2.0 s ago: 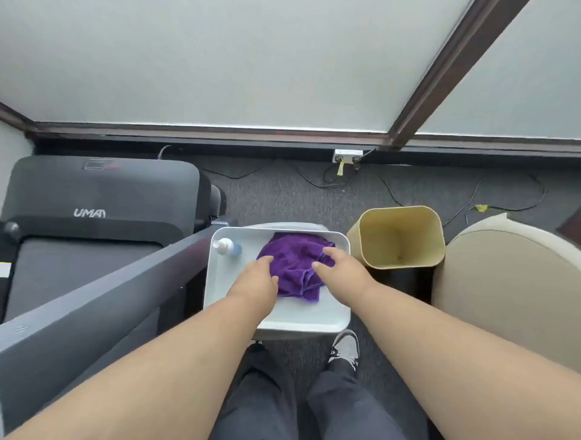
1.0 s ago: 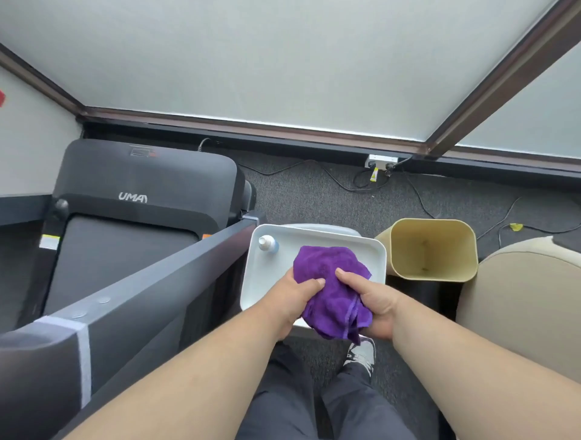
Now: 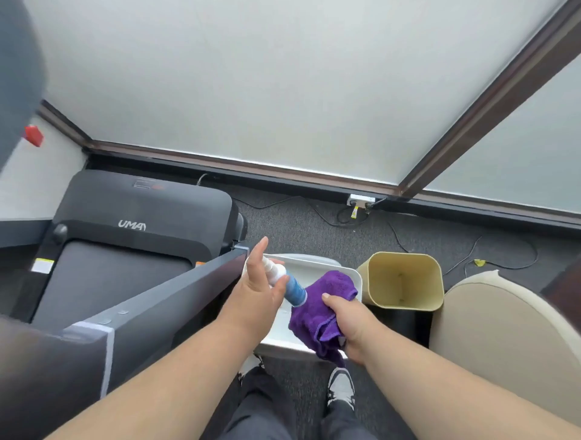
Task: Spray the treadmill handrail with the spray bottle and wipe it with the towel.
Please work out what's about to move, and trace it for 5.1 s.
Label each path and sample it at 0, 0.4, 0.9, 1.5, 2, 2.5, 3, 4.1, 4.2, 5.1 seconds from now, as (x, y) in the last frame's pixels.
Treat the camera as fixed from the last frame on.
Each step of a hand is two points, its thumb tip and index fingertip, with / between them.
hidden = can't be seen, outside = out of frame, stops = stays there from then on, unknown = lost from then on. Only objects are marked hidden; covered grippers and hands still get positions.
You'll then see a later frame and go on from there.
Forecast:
purple towel: (322, 313) (323, 353) outside hidden hidden hidden hidden hidden hidden hidden
small white and blue spray bottle: (284, 282) (269, 336) hidden hidden hidden hidden hidden hidden hidden hidden
left hand: (282, 280)/(262, 240) (288, 314)/(228, 286) unknown
right hand: (321, 295)/(320, 296) (308, 339)/(290, 343) outside unknown

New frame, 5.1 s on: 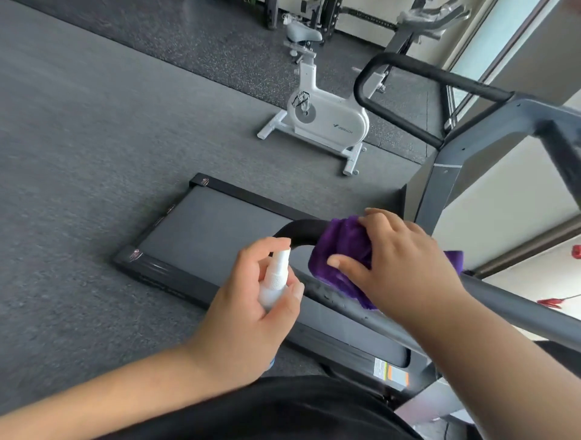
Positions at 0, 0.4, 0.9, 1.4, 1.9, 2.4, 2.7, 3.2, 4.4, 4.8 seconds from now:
purple towel: (354, 254) (311, 230) (315, 233) (357, 239) (517, 317) (516, 311) (566, 337) (451, 287) (274, 278) (264, 300)
small white and blue spray bottle: (272, 292) (292, 292) (274, 290) (362, 309) (461, 350) (500, 373) (551, 410) (415, 348) (208, 232) (289, 216)
left hand: (296, 289)/(289, 245) (316, 290)/(311, 247) (298, 288)/(288, 247) (381, 310)/(387, 269) (474, 352)/(499, 312) (513, 374)/(535, 331) (553, 414)/outside (435, 360)/(459, 312) (236, 240)/(241, 195) (307, 230)/(327, 194)
right hand: (331, 253)/(360, 227) (296, 241)/(294, 212) (283, 240)/(286, 214) (345, 255)/(347, 211) (502, 309)/(509, 279) (485, 302)/(504, 283) (549, 326)/(563, 302) (427, 274)/(445, 262) (235, 306)/(225, 290) (248, 295)/(275, 269)

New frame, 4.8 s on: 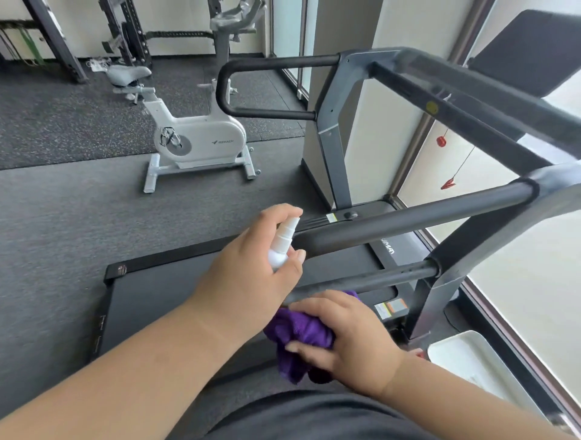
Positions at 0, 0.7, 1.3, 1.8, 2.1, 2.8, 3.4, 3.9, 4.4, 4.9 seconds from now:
purple towel: (301, 337) (398, 326) (501, 284) (537, 278) (579, 251) (464, 201) (443, 208) (475, 209) (454, 209) (456, 207)
small white and blue spray bottle: (279, 254) (346, 238) (439, 208) (505, 193) (503, 203) (525, 251) (531, 262) (532, 267) (552, 268) (564, 272)
left hand: (301, 255)/(299, 216) (359, 246)/(358, 214) (444, 213)/(444, 191) (511, 199)/(512, 181) (516, 205)/(517, 176) (529, 252)/(539, 218) (533, 262)/(548, 225) (545, 269)/(533, 230) (551, 267)/(560, 224) (563, 272)/(575, 227)
right hand: (286, 344)/(290, 305) (395, 343)/(378, 301) (511, 288)/(474, 263) (546, 283)/(507, 261) outside/(553, 226) (466, 213)/(443, 192) (449, 235)/(433, 190) (469, 215)/(451, 180) (457, 231)/(443, 188) (455, 236)/(445, 187)

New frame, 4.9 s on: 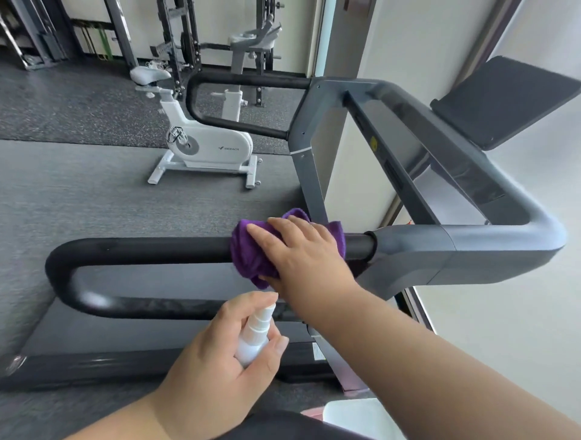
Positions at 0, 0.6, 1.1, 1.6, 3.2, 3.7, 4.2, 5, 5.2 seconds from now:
purple towel: (271, 247) (278, 248) (254, 250) (311, 256) (195, 248) (79, 262) (54, 253) (101, 273) (70, 267)
small white and blue spray bottle: (251, 344) (265, 351) (259, 358) (253, 355) (176, 337) (17, 343) outside outside outside
left hand: (281, 345)/(279, 293) (295, 353)/(295, 300) (291, 360)/(291, 306) (284, 356)/(287, 301) (212, 334)/(206, 284) (68, 330)/(48, 281) outside outside outside
right hand: (264, 278)/(259, 222) (285, 276)/(290, 226) (269, 278)/(270, 227) (330, 286)/(310, 220) (176, 266)/(189, 225) (41, 257)/(68, 228) (29, 274)/(51, 244) (51, 307)/(61, 293) (41, 297)/(42, 280)

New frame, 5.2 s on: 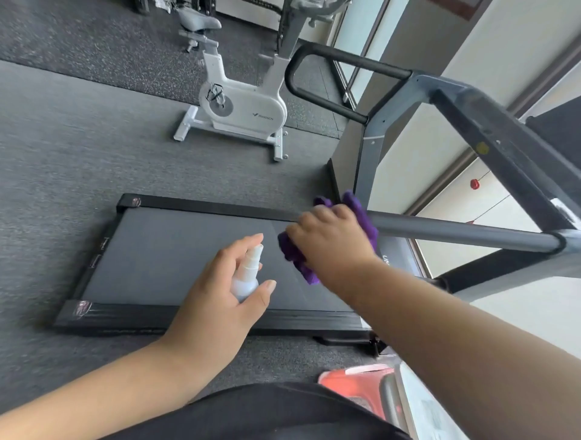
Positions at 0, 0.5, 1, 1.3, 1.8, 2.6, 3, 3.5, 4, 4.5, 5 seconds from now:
purple towel: (331, 231) (341, 226) (373, 226) (351, 223) (385, 229) (436, 234) (399, 222) (507, 241) (501, 240) (491, 238) (502, 242)
small white and blue spray bottle: (245, 281) (249, 270) (283, 271) (295, 273) (309, 281) (382, 287) (417, 293) (506, 301) (541, 311) (540, 309) (510, 303)
left hand: (271, 287)/(262, 240) (273, 275)/(268, 231) (306, 277)/(309, 240) (315, 280)/(319, 240) (332, 290)/(336, 249) (399, 300)/(411, 258) (427, 301)/(450, 264) (512, 310)/(533, 277) (544, 317)/(564, 285) (542, 313)/(560, 281) (513, 306)/(530, 274)
right hand: (303, 254)/(297, 239) (322, 232)/(331, 203) (364, 242)/(377, 200) (331, 234)/(345, 202) (363, 235)/(378, 200) (422, 239)/(431, 209) (376, 242)/(386, 204) (493, 252)/(507, 222) (492, 252)/(503, 221) (475, 253)/(485, 218) (485, 248)/(496, 219)

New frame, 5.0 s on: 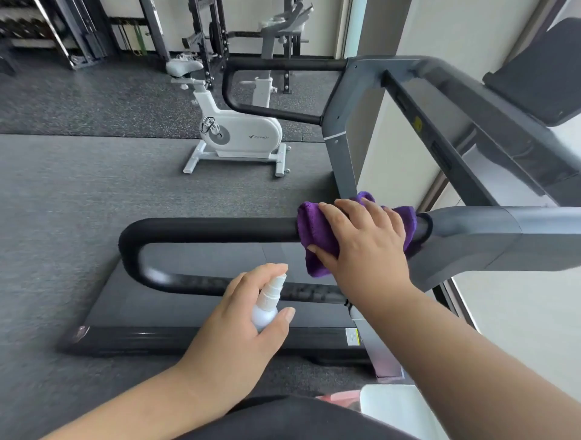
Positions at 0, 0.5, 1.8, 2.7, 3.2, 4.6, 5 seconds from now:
purple towel: (338, 234) (229, 230) (38, 253) (142, 240) (113, 336) (371, 231) (255, 230)
small white and blue spray bottle: (264, 312) (163, 300) outside outside outside (223, 321) (145, 318)
left hand: (289, 316)/(290, 272) (197, 301)/(185, 261) outside outside outside (249, 324)/(246, 282) (180, 317)/(167, 276)
right hand: (314, 245)/(329, 208) (202, 241)/(217, 207) (35, 263)/(31, 229) (113, 262)/(110, 245) (108, 335)/(116, 308) (349, 229)/(375, 202) (230, 242)/(240, 207)

